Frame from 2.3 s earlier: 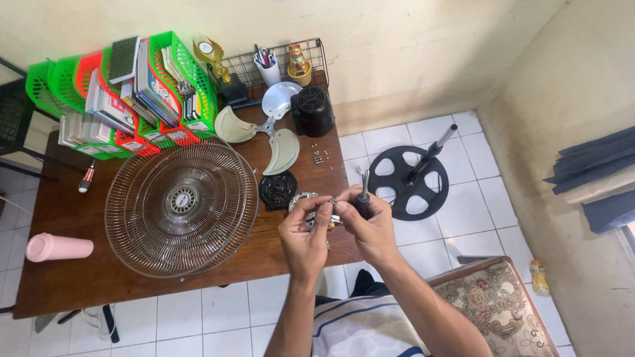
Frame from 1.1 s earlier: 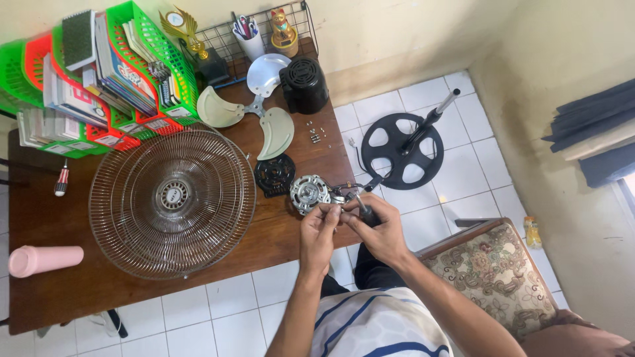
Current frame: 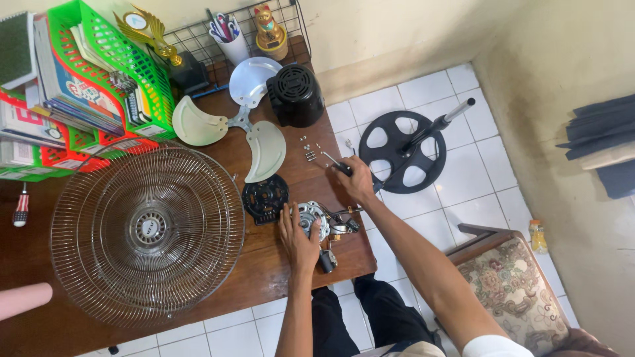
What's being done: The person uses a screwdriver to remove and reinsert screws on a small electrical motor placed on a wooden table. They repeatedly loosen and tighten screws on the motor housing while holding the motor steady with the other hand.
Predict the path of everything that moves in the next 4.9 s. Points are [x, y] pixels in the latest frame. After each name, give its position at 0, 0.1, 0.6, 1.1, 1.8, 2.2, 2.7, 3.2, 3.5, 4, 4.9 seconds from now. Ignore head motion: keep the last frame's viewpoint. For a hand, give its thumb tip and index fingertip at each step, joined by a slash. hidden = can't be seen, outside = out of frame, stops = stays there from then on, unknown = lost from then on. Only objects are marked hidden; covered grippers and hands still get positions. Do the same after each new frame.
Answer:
black-handled screwdriver: [338, 166] [335, 164] [330, 159] [342, 160] [307, 183] [304, 187] [303, 184] [302, 182] [302, 182] [292, 180] [289, 189]
right hand: [336, 170]/[336, 164] [332, 169]/[334, 164] [331, 164]/[331, 161] [336, 168]/[339, 160] [325, 179]/[310, 175] [311, 187]/[308, 180] [311, 185]/[307, 175] [312, 184]/[310, 172] [318, 181]/[309, 171] [294, 188]/[300, 180] [319, 202]/[320, 199]

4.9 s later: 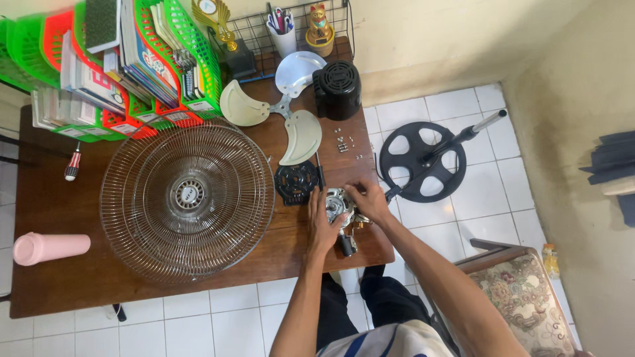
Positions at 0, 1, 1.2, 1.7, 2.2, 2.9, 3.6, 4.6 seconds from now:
fan motor body with wiring: [343, 215] [338, 222] stops
left hand: [347, 215]/[324, 188] [327, 218]/[316, 199] [325, 211]/[321, 203] [330, 207]/[317, 204] [331, 206]/[316, 204] [331, 206]/[313, 201] [320, 209]/[315, 201] [337, 216]/[323, 200]
right hand: [348, 188]/[348, 186] [346, 216]/[354, 196] [345, 210]/[352, 196] [335, 209]/[354, 201] [336, 208]/[352, 200] [335, 205]/[353, 198] [338, 208]/[355, 191] [347, 201]/[340, 203]

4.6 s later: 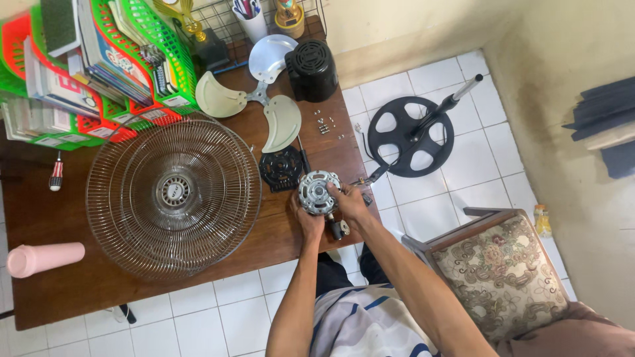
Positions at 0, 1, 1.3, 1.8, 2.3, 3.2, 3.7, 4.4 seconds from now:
silver motor end cover: [319, 191] [319, 192] [320, 192] [323, 190] [321, 190] [324, 192] [309, 182] [338, 181]
right hand: [329, 184]/[323, 187] [331, 180]/[328, 190] [334, 189]/[326, 192] [338, 190]/[329, 190] [337, 182]/[334, 193] [342, 191]/[333, 193] [332, 178]/[324, 186] [365, 174]/[354, 177]

